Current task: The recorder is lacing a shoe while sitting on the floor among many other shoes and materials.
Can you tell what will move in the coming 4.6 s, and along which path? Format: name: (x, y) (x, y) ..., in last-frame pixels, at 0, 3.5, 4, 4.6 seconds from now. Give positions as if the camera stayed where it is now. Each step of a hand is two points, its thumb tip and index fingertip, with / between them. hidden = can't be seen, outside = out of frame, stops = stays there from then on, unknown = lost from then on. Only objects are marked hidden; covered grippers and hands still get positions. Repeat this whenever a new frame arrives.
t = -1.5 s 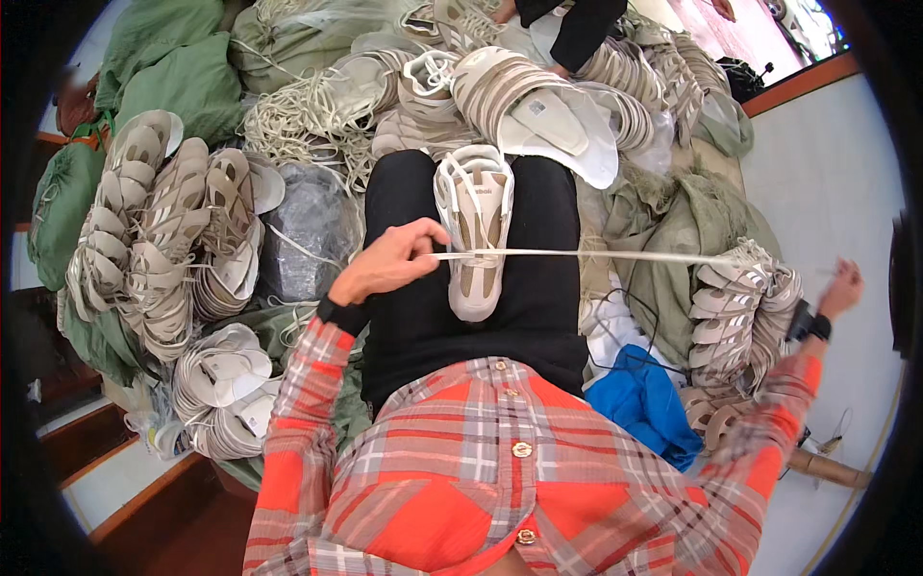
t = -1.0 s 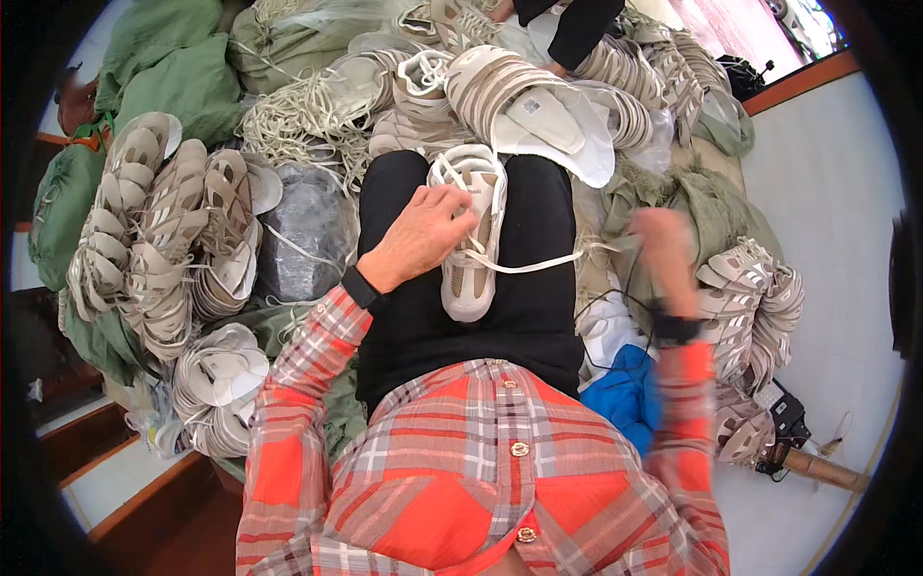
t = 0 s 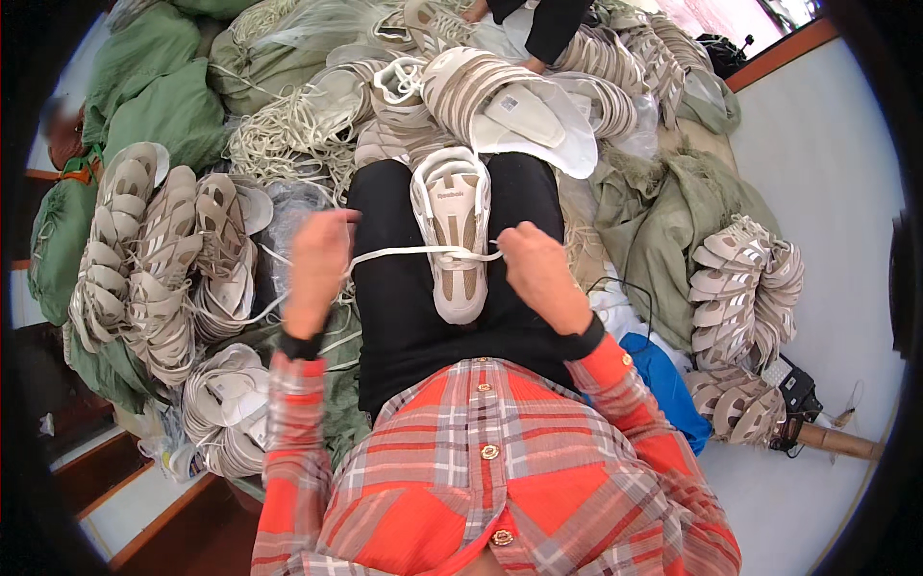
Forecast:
left hand: (331, 233)/(335, 218) (425, 242)/(420, 242) (393, 273)/(395, 269) (392, 260)/(407, 246)
right hand: (517, 252)/(513, 248) (446, 245)/(438, 234) (494, 197)/(488, 190) (781, 215)/(782, 203)

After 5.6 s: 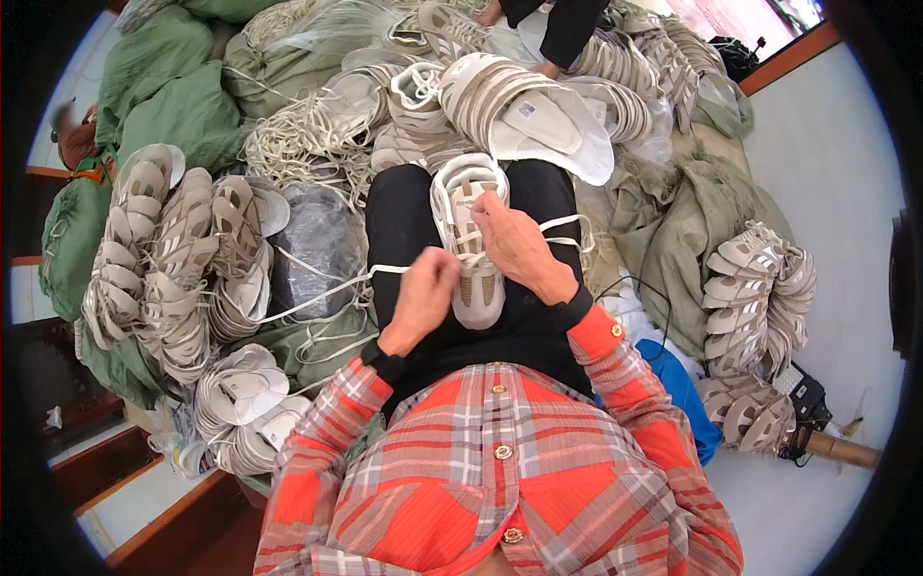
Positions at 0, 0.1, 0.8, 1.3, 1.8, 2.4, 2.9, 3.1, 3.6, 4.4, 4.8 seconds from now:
beige and white sneaker upper: (473, 239) (472, 240) (473, 239) (474, 240) (473, 240) (472, 239) (421, 272) (467, 244) stops
flat white shoelace: (470, 253) (469, 255) (474, 250) (483, 246) (485, 247) (457, 237) (423, 281) (480, 246) stops
left hand: (458, 264)/(453, 262) (444, 248)/(441, 255) (433, 262)/(452, 260) (483, 234)/(490, 224) (478, 220)/(477, 215) (82, 269)/(78, 268) (308, 89)/(331, 79) (472, 190)/(464, 181) (483, 194)/(490, 190) (486, 193)/(497, 186) (486, 193)/(497, 185)
right hand: (483, 217)/(487, 209) (488, 214)/(494, 207) (552, 207)/(546, 214) (515, 244)/(512, 237) (513, 236)/(514, 225) (507, 247)/(508, 244) outside unknown

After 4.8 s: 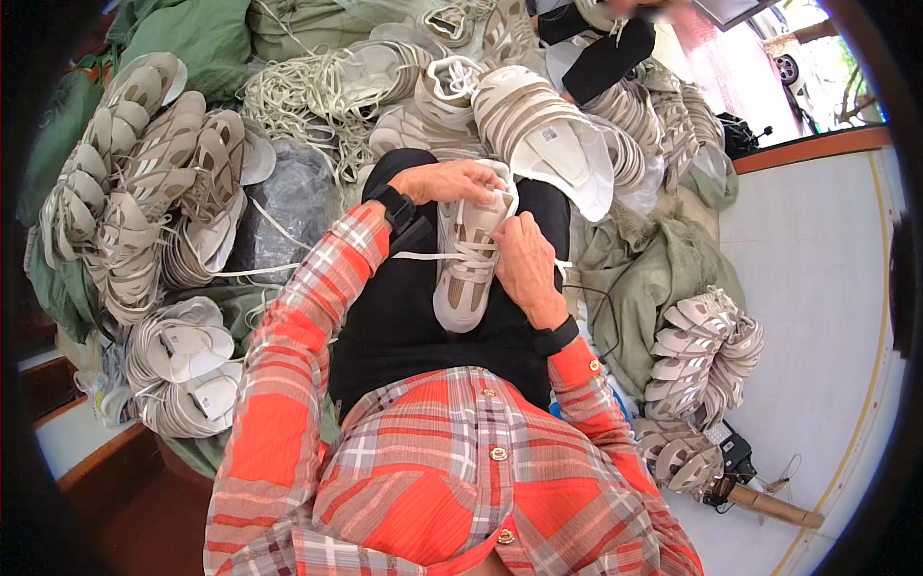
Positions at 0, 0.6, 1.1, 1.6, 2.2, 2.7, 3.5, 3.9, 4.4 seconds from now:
flat white shoelace: (472, 253) (468, 255) (481, 244) (479, 252) (465, 244) (434, 242) (448, 255) (450, 249) (456, 250)
left hand: (495, 202)/(504, 197) (494, 203)/(504, 199) (472, 191)/(468, 189) (459, 242)/(464, 230) (330, 197)/(325, 196) (175, 241)/(175, 237) (436, 229)/(432, 230) (444, 225)/(436, 224) (436, 237)/(428, 241)
right hand: (497, 237)/(506, 234) (484, 241)/(491, 238) (395, 305)/(391, 296) (530, 262)/(516, 253) (504, 258)/(506, 259) (454, 231)/(456, 225) (466, 250)/(464, 242) (471, 227)/(458, 225) (481, 222)/(482, 218)

